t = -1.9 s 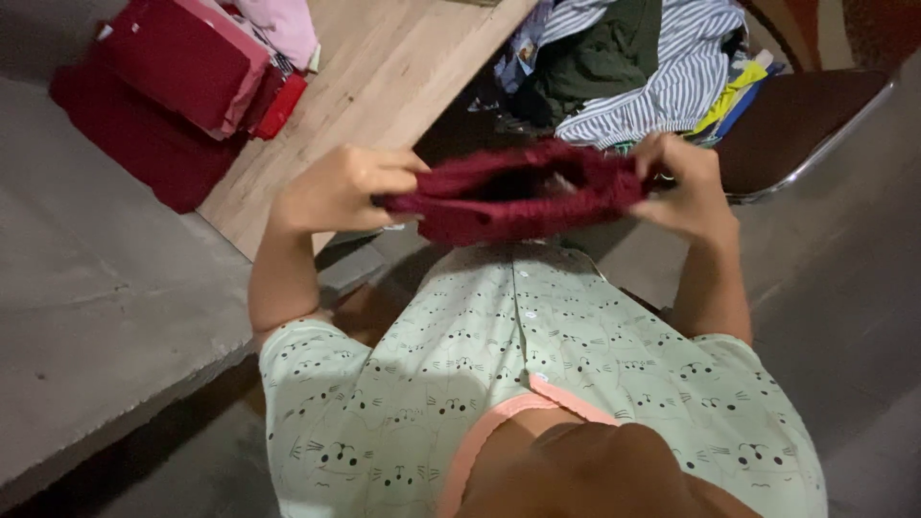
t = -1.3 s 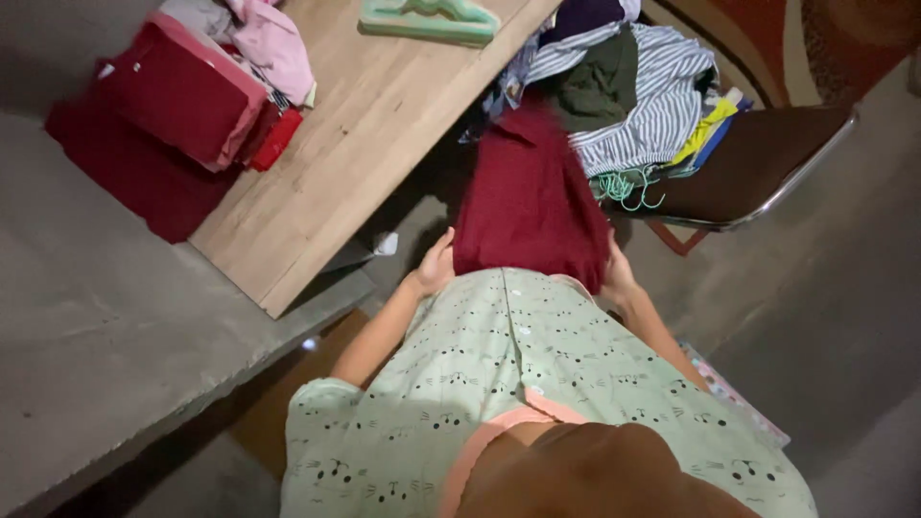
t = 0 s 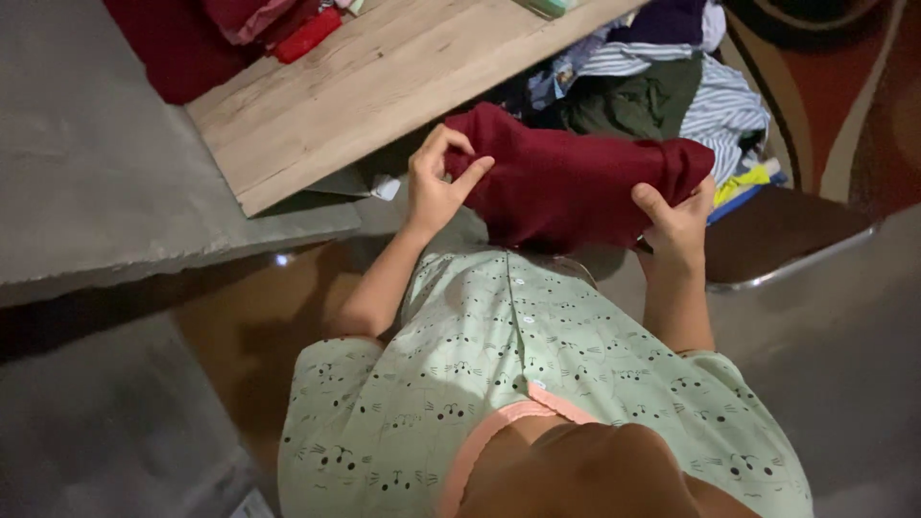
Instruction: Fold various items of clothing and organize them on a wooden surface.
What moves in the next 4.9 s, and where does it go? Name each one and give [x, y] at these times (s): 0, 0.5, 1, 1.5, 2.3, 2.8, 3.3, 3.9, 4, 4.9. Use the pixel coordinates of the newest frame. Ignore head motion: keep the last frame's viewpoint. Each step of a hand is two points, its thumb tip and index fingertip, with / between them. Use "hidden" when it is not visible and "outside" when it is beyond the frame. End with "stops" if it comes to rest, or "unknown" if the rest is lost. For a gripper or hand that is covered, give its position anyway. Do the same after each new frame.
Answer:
maroon shorts: [573, 180] [439, 64] outside outside outside outside outside [346, 3] [375, 42] [426, 54]
left hand: [481, 156]/[460, 149] outside outside outside outside outside outside [282, 93]/[324, 117] [320, 148]/[353, 145] [369, 83]/[379, 80]
right hand: [637, 190]/[658, 157] [547, 62]/[554, 50] outside outside outside outside outside [478, 78]/[417, 66] [485, 121]/[437, 112] outside

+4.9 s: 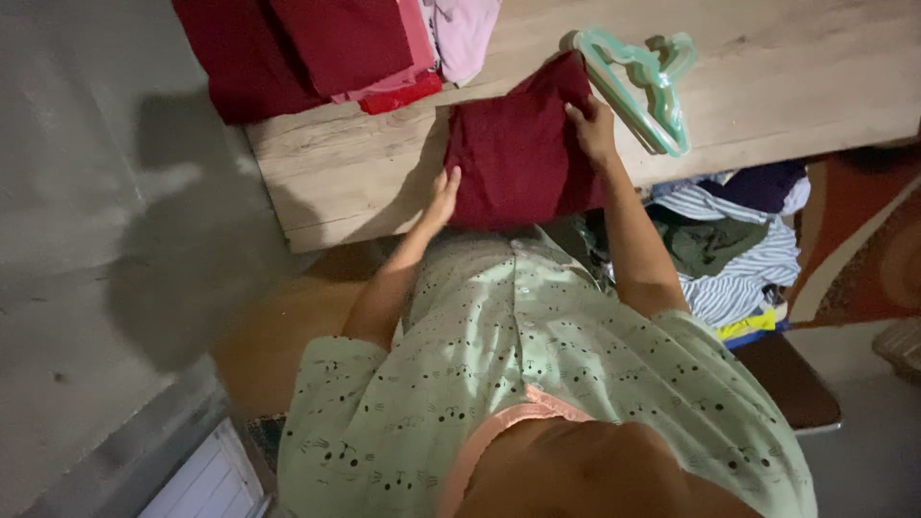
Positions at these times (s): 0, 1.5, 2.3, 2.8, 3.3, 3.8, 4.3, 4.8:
maroon shorts: [521, 155] [510, 162] [522, 152] [554, 146] [548, 178] [416, 94] [255, 26] outside
left hand: [460, 167]/[462, 159] [455, 128]/[445, 121] [431, 176]/[426, 161] [465, 182]/[490, 170] [457, 209]/[477, 196] [345, 137]/[356, 110] [247, 100]/[164, 94] [222, 59]/[140, 45]
right hand: [567, 106]/[569, 103] [549, 148]/[573, 110] [523, 216]/[489, 179] [610, 154]/[589, 137] [605, 181]/[582, 159] [444, 141]/[430, 74] [308, 6]/outside [279, 10]/outside

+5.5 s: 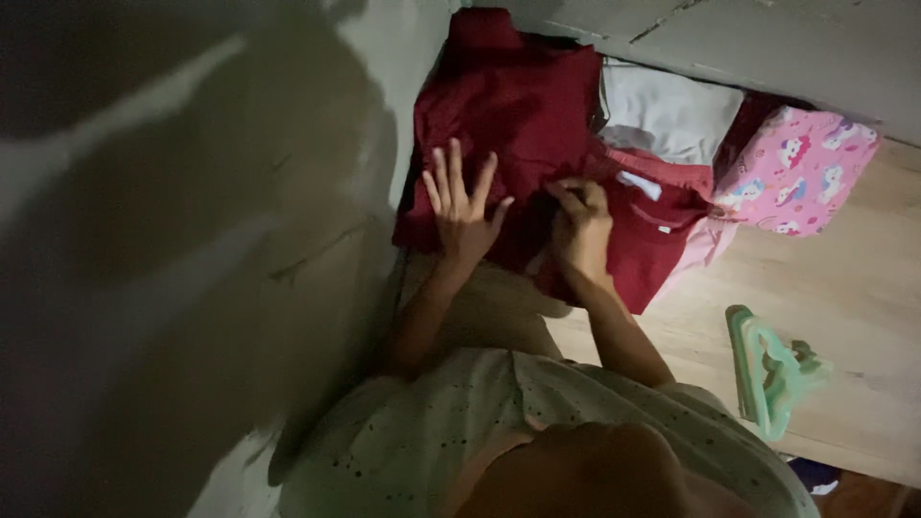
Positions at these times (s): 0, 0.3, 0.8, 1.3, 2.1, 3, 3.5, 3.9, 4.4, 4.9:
maroon shorts: [507, 137] [507, 132] [506, 128] [504, 136] [514, 119] stops
left hand: [509, 191]/[490, 151] [501, 184]/[484, 137] [472, 178]/[470, 141] [479, 183]/[474, 145] [556, 323]/[578, 292] outside outside outside outside outside
right hand: [567, 209]/[552, 184] [526, 193]/[523, 151] [492, 191]/[514, 140] [498, 189]/[516, 141] [595, 337]/[616, 318] outside outside outside outside outside

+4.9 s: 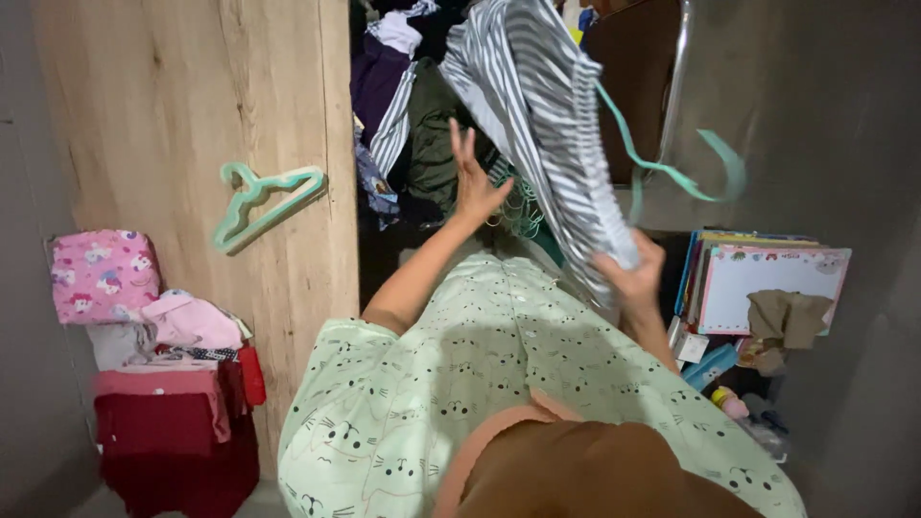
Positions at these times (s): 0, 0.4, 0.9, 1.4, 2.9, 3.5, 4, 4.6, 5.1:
grey and white striped pants: [554, 144] [565, 182] [626, 172] [537, 181] [309, 338] [307, 336] [329, 299] [352, 283] [352, 283]
thin green wire hanger: [630, 151] [686, 308] [753, 153] [564, 144] [332, 335] [350, 298] [376, 230] [316, 230] [261, 148]
left hand: [514, 177]/[469, 129] [538, 89]/[491, 47] [540, 239]/[544, 191] [529, 276]/[512, 243] [287, 354]/[270, 358] [251, 344]/[241, 353] [334, 304]/[326, 303] [302, 260]/[257, 229] [273, 202]/[180, 169]
right hand: [595, 259]/[602, 237] [702, 348]/[687, 336] [704, 254]/[706, 198] [614, 227]/[601, 180] [340, 362]/[319, 353] [358, 300]/[355, 300] [358, 232]/[356, 234] [300, 188]/[313, 190] [335, 164]/[262, 106]

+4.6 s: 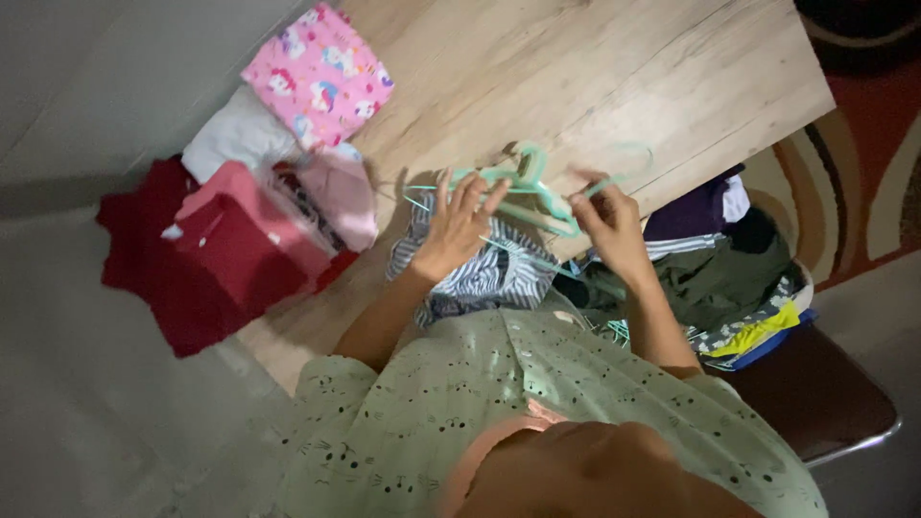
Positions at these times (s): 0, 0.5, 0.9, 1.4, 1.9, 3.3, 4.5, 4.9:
grey and white striped pants: [475, 270] [475, 270] [475, 270] [475, 270] [495, 272] [500, 355] [659, 425] [613, 400]
thin green wire hanger: [530, 223] [559, 130] [555, 129] [555, 132] [552, 118] [552, 118] hidden hidden
left hand: [489, 226]/[510, 185] [515, 168]/[504, 87] [517, 166]/[504, 84] [508, 174]/[505, 94] [467, 221]/[464, 213] [487, 381]/[494, 356] [615, 419]/[623, 409] [596, 420]/[593, 391]
right hand: [573, 197]/[569, 203] [587, 196]/[612, 120] [569, 189]/[603, 115] [561, 193]/[602, 118] [553, 235]/[549, 229] [562, 403]/[546, 378] [689, 428]/[675, 411] [642, 409]/[628, 386]

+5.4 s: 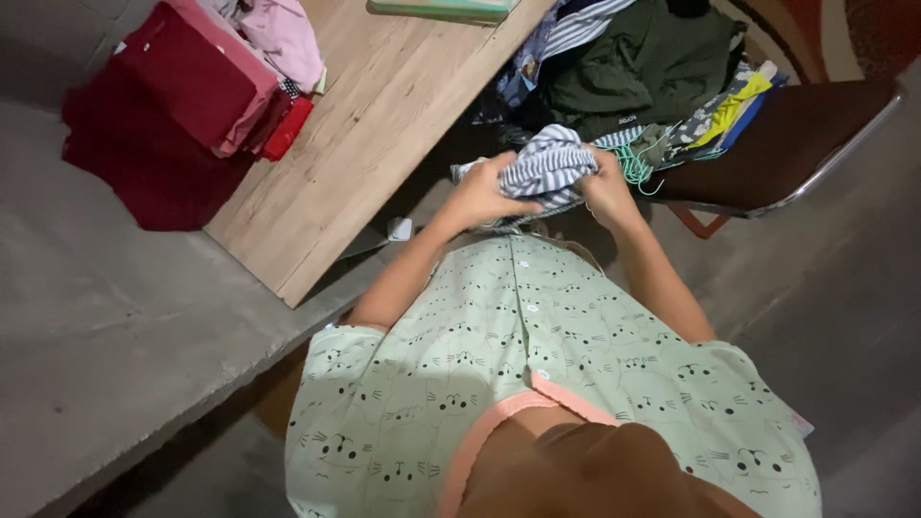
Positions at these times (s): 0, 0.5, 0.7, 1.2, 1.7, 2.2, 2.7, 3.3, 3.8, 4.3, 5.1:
grey and white striped pants: [544, 173] [545, 175] [524, 183] [526, 185] [524, 179] [526, 182] [530, 187] [524, 188] [530, 195] [531, 169] [525, 180]
left hand: [527, 205]/[514, 156] [530, 212]/[517, 173] [498, 180]/[502, 158] [514, 190]/[513, 179] [501, 178]/[506, 161] [492, 182]/[502, 173] [498, 192]/[510, 175] [502, 184]/[512, 175] [518, 174]/[532, 166] [517, 183]/[491, 166] [528, 199]/[507, 162]
right hand: [571, 180]/[560, 160] [567, 169]/[558, 154] [539, 207]/[538, 182] [547, 205]/[540, 181] [552, 190]/[549, 174] [543, 211]/[546, 195] [550, 200]/[547, 181] [536, 215]/[541, 191] [551, 184]/[545, 183] [625, 152]/[615, 145] [556, 178]/[543, 163]

